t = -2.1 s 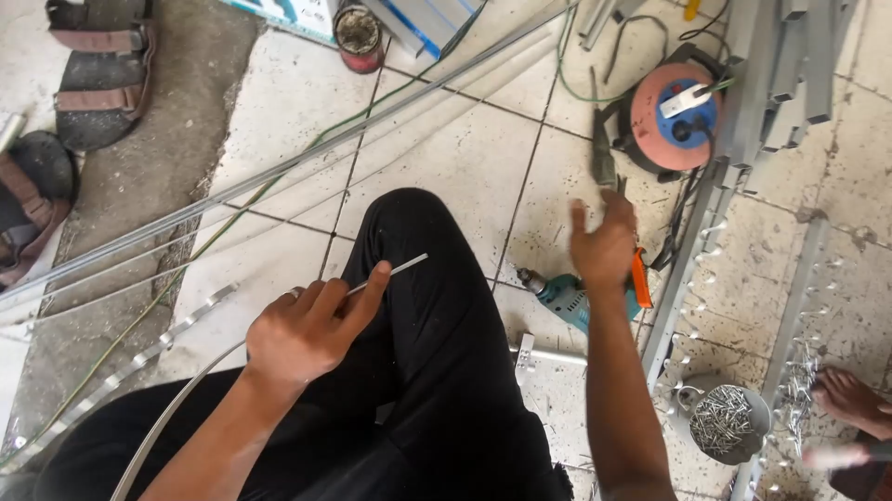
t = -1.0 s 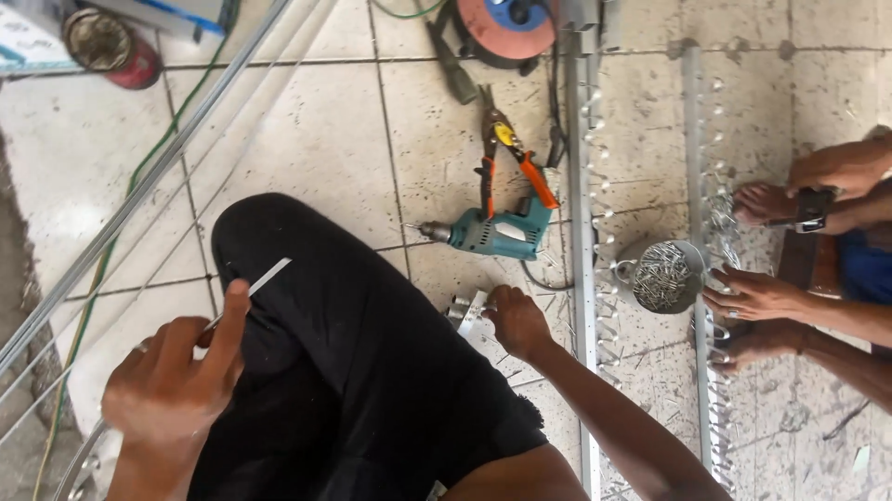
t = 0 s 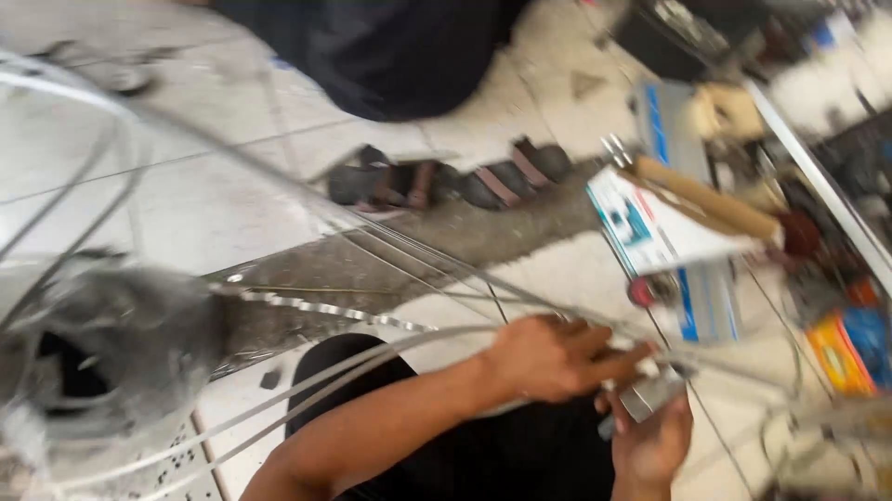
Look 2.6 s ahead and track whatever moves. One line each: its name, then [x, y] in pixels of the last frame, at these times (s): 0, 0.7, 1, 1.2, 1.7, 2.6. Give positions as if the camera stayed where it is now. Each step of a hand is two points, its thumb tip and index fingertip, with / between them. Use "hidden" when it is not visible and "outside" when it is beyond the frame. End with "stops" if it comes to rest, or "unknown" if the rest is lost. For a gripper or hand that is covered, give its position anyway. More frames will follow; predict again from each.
metal bending jig with two pipe pegs: [652, 394] [668, 412] [658, 404] [656, 407] [652, 371] [739, 375]
pair of long thin aluminium strips: [397, 348] [402, 339] [405, 351] [411, 352] [422, 357] [456, 383]
left hand: [617, 368]/[647, 342] [611, 376]/[654, 367] [614, 386]/[652, 376] [616, 387]/[658, 378] [635, 411]/[603, 349] [645, 416]/[635, 371]
right hand: [679, 403]/[653, 362] [693, 404]/[652, 358] [684, 404]/[663, 362] [688, 413]/[670, 373] [672, 388]/[684, 365] [708, 420]/[689, 361]

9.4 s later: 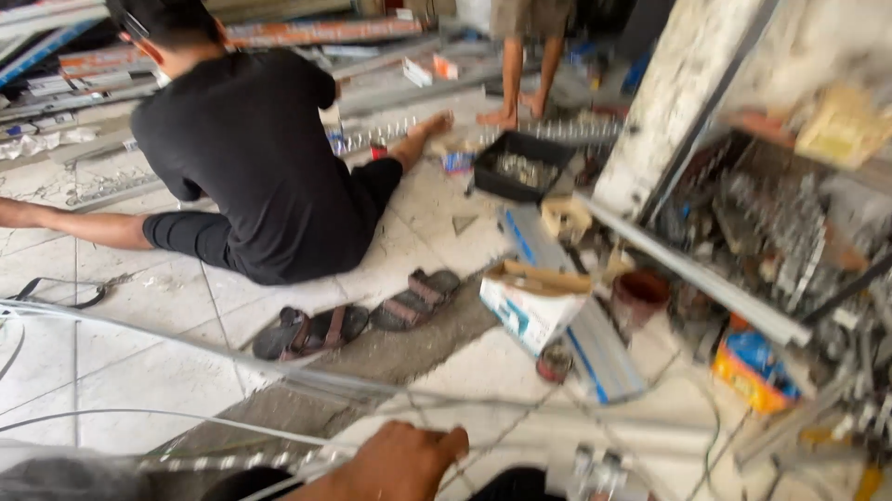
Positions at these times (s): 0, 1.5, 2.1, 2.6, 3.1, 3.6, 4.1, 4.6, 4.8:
metal bending jig with two pipe pegs: [599, 476] [540, 432] [571, 433] [557, 429] [553, 424] [547, 429] [510, 469] [496, 486] [500, 484]
pair of long thin aluminium strips: [300, 440] outside outside outside outside outside [246, 430] [310, 337] [305, 334]
left hand: [438, 464]/[453, 450] outside outside [439, 491]/[444, 482] outside/[494, 446] outside/[489, 478] [408, 441]/[412, 449] [453, 433]/[427, 411] [455, 434]/[429, 409]
right hand: [608, 500]/[613, 476] [522, 425]/[552, 425] [551, 442]/[556, 425] [570, 439]/[578, 418] [546, 443]/[556, 426] [565, 444]/[554, 426] [529, 455]/[497, 454] [502, 450]/[474, 489] [504, 446]/[478, 489]

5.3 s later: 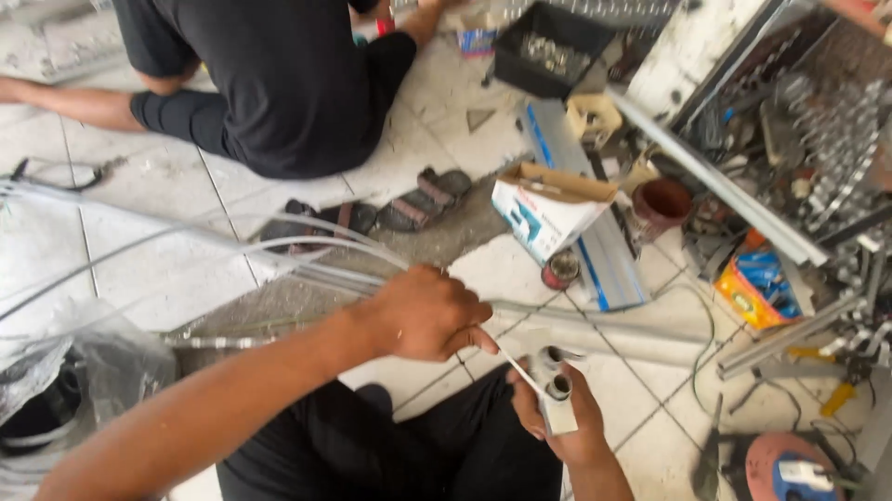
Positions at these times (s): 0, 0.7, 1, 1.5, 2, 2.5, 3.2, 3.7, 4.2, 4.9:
metal bending jig with two pipe pegs: [553, 388] [527, 387] [527, 390] [571, 398] [613, 359] [560, 327] [569, 351] [552, 353] [565, 330] [560, 340]
pair of long thin aluminium strips: [328, 237] [322, 256] [327, 255] [339, 274] [330, 346] [371, 460] [326, 391] [321, 398] [327, 415] [317, 398]
left hand: [490, 342]/[460, 323] [499, 355]/[456, 337] [499, 358]/[457, 338] [499, 362]/[461, 360] [476, 374]/[480, 363] [537, 433]/[541, 433] [485, 393]/[483, 375] [478, 392]/[516, 346] [506, 415]/[529, 368] [500, 407]/[520, 367]
right hand: [561, 361]/[512, 378] [539, 408]/[529, 362] [541, 414]/[524, 382] [579, 420]/[563, 383] [607, 379]/[624, 359] [544, 327]/[578, 320] [569, 350]/[594, 336] [542, 371]/[570, 330] [566, 344]/[568, 323] [581, 351]/[567, 327]

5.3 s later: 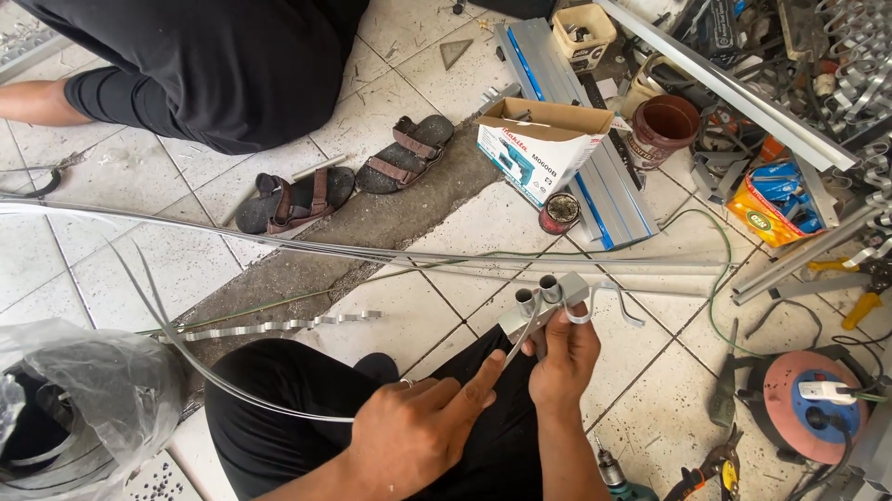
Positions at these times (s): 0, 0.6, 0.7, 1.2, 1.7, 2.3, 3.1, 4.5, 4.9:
metal bending jig with two pipe pegs: [541, 302] [542, 305] [540, 310] [534, 322] [492, 375] [540, 342] [472, 371] [549, 369] [527, 309]
pair of long thin aluminium strips: [286, 411] [281, 425] [282, 427] [248, 378] [286, 209] [283, 279] [282, 285] [268, 325] [305, 435]
left hand: [482, 398]/[496, 353] [475, 397]/[490, 353] [478, 403]/[490, 358] [437, 355]/[440, 346] [451, 332]/[426, 310] [453, 344]/[415, 337] [447, 354]/[412, 347] [406, 345]/[391, 351] [467, 401]/[464, 387]
right hand: [566, 313]/[550, 289] [566, 317]/[548, 299] [563, 321]/[546, 302] [564, 317]/[531, 310] [499, 342]/[469, 383] [586, 366]/[548, 339] [491, 381]/[473, 351] [553, 392]/[552, 354] [513, 317]/[538, 298]

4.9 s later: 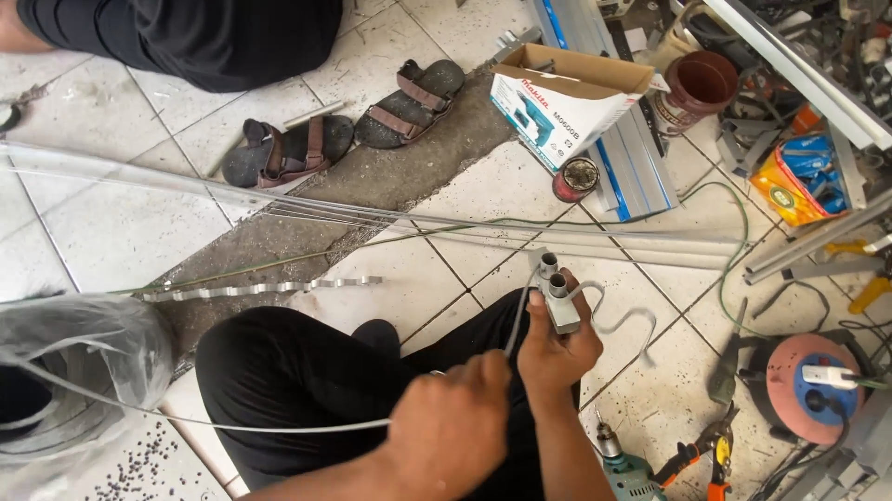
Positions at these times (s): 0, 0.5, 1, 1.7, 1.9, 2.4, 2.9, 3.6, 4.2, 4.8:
metal bending jig with two pipe pegs: [555, 289] [538, 279] [541, 302] [554, 287] [558, 283] [529, 349] [530, 387] [532, 379] [567, 372] [464, 300]
pair of long thin aluminium strips: [314, 429] [324, 445] [265, 414] [304, 385] [307, 382] [317, 217] [349, 224] [368, 272] [260, 300] [314, 447]
left hand: [490, 392]/[487, 378] [511, 384]/[495, 371] [445, 380]/[440, 378] [479, 364]/[477, 363] [501, 362]/[477, 374] [486, 336]/[453, 317] [500, 367]/[458, 333] [512, 347]/[489, 337] [445, 333]/[423, 334] [502, 388]/[483, 369]
right hand: [539, 297]/[568, 278] [519, 290]/[549, 269] [543, 298]/[554, 289] [554, 307]/[556, 283] [570, 298]/[558, 270] [547, 324]/[510, 361] [530, 353]/[519, 406] [560, 402]/[561, 345] [571, 397]/[568, 364] [457, 309]/[479, 290]

